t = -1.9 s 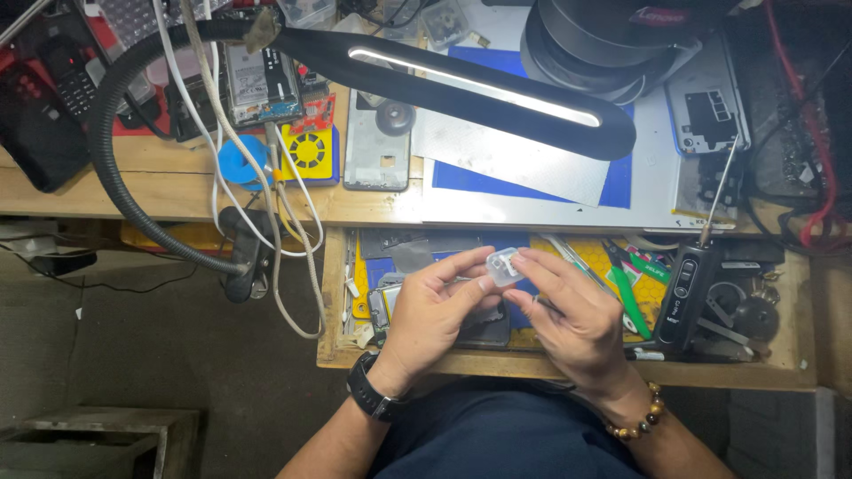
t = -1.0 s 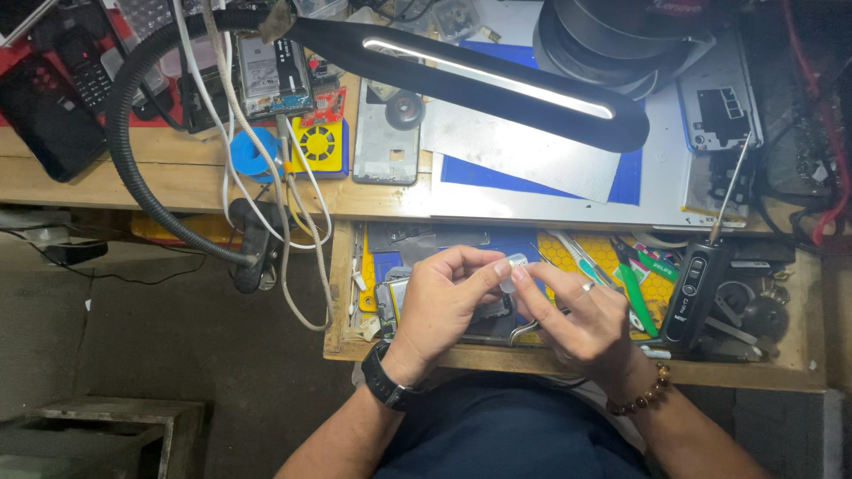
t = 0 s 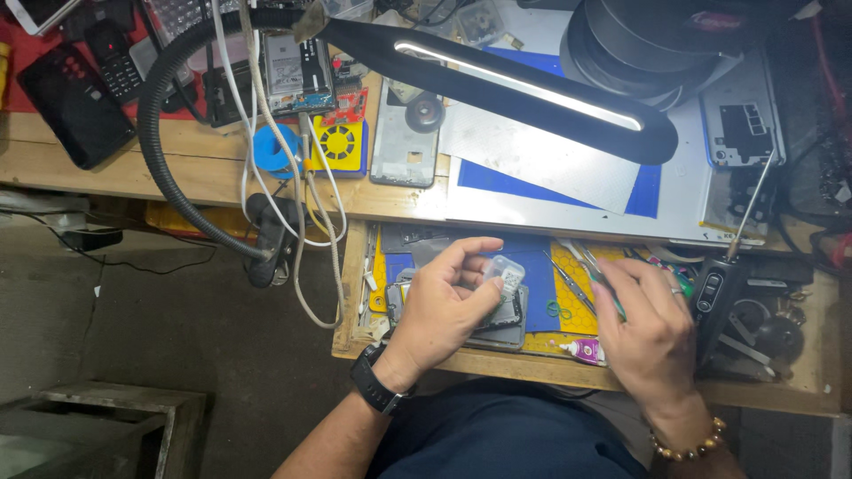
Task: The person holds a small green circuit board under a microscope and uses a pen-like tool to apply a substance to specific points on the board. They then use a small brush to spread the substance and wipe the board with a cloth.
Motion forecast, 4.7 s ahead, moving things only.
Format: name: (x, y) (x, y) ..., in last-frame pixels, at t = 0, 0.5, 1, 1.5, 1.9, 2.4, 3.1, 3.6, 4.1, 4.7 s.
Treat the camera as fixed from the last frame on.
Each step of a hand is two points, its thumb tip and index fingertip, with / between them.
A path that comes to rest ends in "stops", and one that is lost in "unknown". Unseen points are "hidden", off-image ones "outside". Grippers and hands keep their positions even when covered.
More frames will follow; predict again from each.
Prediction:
small clear plastic box: (503, 275) (498, 266) (466, 223) (491, 265) (451, 259) hidden hidden hidden hidden hidden
small green circuit board: (481, 298) (481, 298) (481, 298) (481, 298) (445, 288) (414, 252) (536, 178) (549, 156) (553, 156) (560, 152)
left hand: (499, 282)/(499, 245) (493, 286)/(478, 233) (415, 314)/(407, 286) (483, 326)/(444, 259) (444, 320)/(411, 265) (363, 260)/(412, 235) (530, 202)/(538, 160) (548, 154)/(549, 120) (549, 146)/(555, 113) (552, 149)/(557, 121)
right hand: (596, 287)/(602, 260) (503, 290)/(514, 257) (470, 245)/(478, 220) (499, 281)/(508, 260) (457, 275)/(460, 248) (447, 275)/(442, 254) (575, 174)/(558, 156) (589, 156)/(578, 144) stops

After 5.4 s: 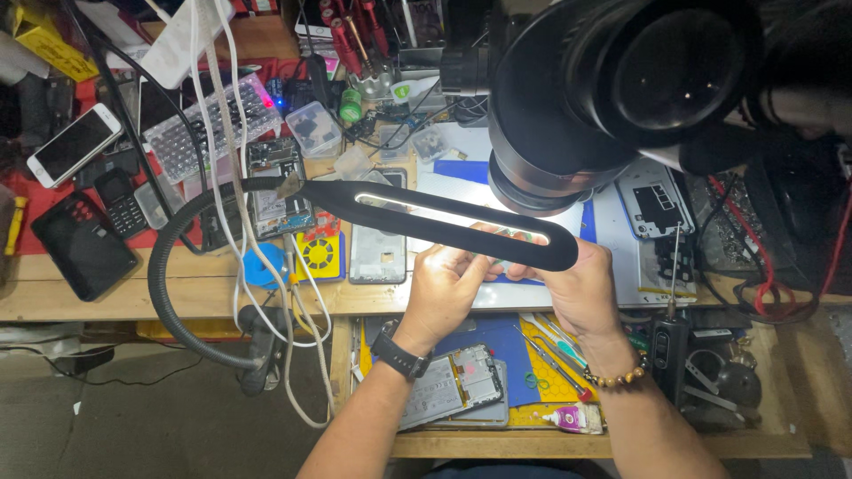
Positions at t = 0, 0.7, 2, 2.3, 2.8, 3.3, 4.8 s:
small green circuit board: (506, 241) (508, 245) (489, 256) (491, 253) (493, 254) (465, 252) (488, 255)
thin silver metal sheet: (501, 213) (501, 213) (501, 213) (501, 213) (501, 213) (524, 245) (542, 259)
left hand: (490, 253)/(495, 233) (485, 255)/(494, 233) (499, 261)/(494, 242) (499, 258)/(493, 238) (500, 260)/(497, 237) (472, 253)/(466, 231) (494, 258)/(486, 239)
right hand: (522, 252)/(517, 240) (522, 253)/(515, 243) (516, 268)/(503, 259) (527, 265)/(513, 261) (648, 247)/(621, 247) (534, 323)/(549, 274) (641, 380)/(639, 366)

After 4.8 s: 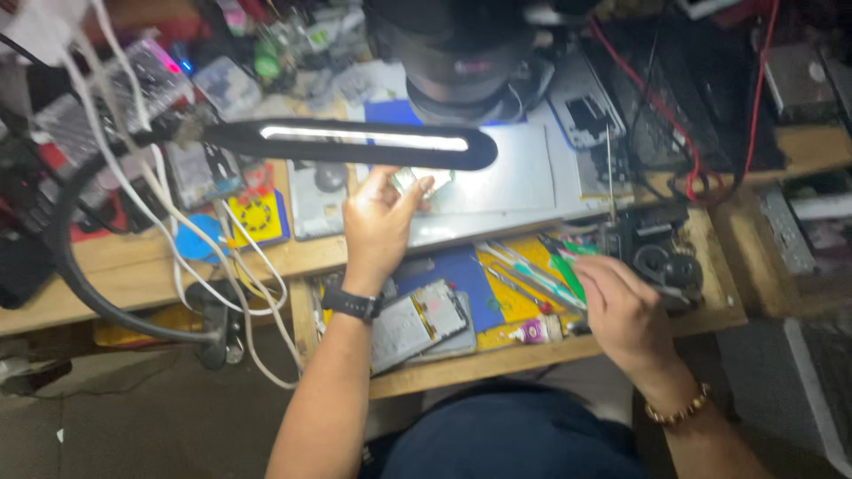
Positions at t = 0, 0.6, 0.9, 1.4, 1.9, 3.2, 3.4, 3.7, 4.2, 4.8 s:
silver pen-like tool: hidden hidden hidden hidden hidden (559, 256) (558, 216) (543, 204) (530, 190) (528, 170)
left hand: (427, 181)/(418, 165) (439, 181)/(429, 165) (431, 182)/(425, 167) (423, 181)/(420, 162) (433, 182)/(427, 167) (410, 174)/(416, 175) (408, 175)/(414, 173) (401, 170)/(409, 173) (418, 182)/(415, 175) (436, 200)/(417, 164)
right hand: (583, 274)/(581, 262) (523, 295)/(527, 287) (516, 302)/(523, 288) (518, 302)/(523, 287) (561, 264)/(550, 256) (548, 265)/(535, 261) (520, 221)/(523, 209) (489, 201)/(495, 192) (491, 188)/(487, 181) (481, 171)/(480, 160)

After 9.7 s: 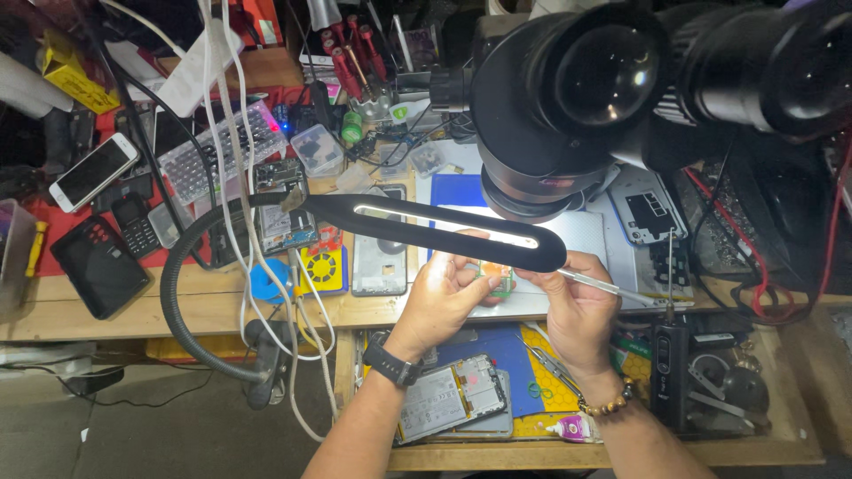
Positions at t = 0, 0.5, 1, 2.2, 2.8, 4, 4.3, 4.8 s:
left hand: (494, 277)/(486, 235) (495, 279)/(492, 237) (496, 278)/(493, 235) (498, 280)/(498, 251) (495, 280)/(497, 239) (492, 278)/(495, 251) (493, 279)/(496, 241) (494, 280)/(496, 249)
right hand: (545, 270)/(545, 258) (533, 271)/(536, 260) (545, 264)/(542, 253) (542, 266)/(541, 253) (533, 268)/(534, 254) (534, 265)/(532, 255) (540, 264)/(539, 252) (528, 266)/(527, 257)

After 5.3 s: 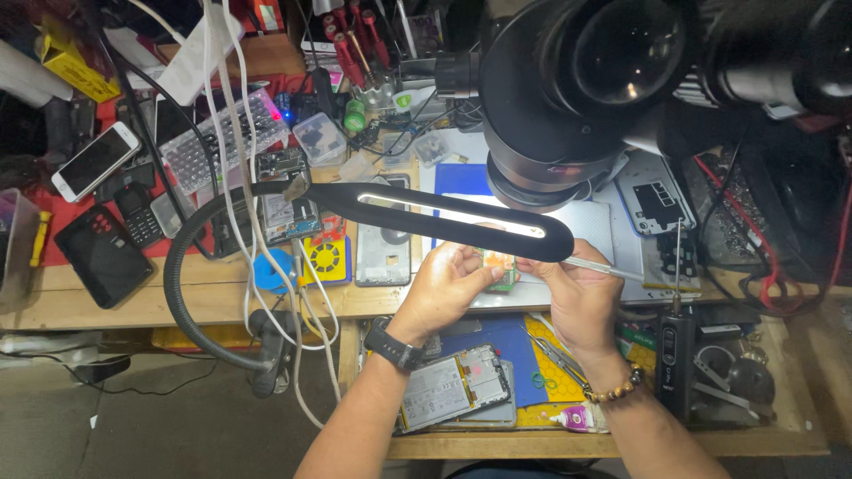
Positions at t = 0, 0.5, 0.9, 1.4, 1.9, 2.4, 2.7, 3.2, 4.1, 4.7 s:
small green circuit board: (498, 269) (498, 268) (498, 268) (500, 269) (496, 264) (495, 267) (495, 270) (506, 271) (516, 272) (507, 273)
silver pen-like tool: (582, 263) (583, 268) (583, 262) (584, 260) (624, 266) (523, 395) (535, 390) stops
left hand: (499, 270)/(501, 240) (500, 268)/(502, 239) (500, 268)/(502, 238) (502, 267)/(502, 236) (500, 268)/(500, 239) (500, 276)/(500, 240) (501, 281)/(496, 251) (510, 287)/(505, 255) (512, 293)/(517, 251) (513, 291)/(511, 250)
right hand: (535, 255)/(533, 246) (536, 256)/(538, 247) (537, 253)/(535, 245) (537, 252)/(535, 242) (569, 256)/(568, 246) (568, 394)/(556, 383) (534, 347)/(536, 337) (517, 274)/(528, 241) (526, 269)/(532, 257) (521, 272)/(528, 261)

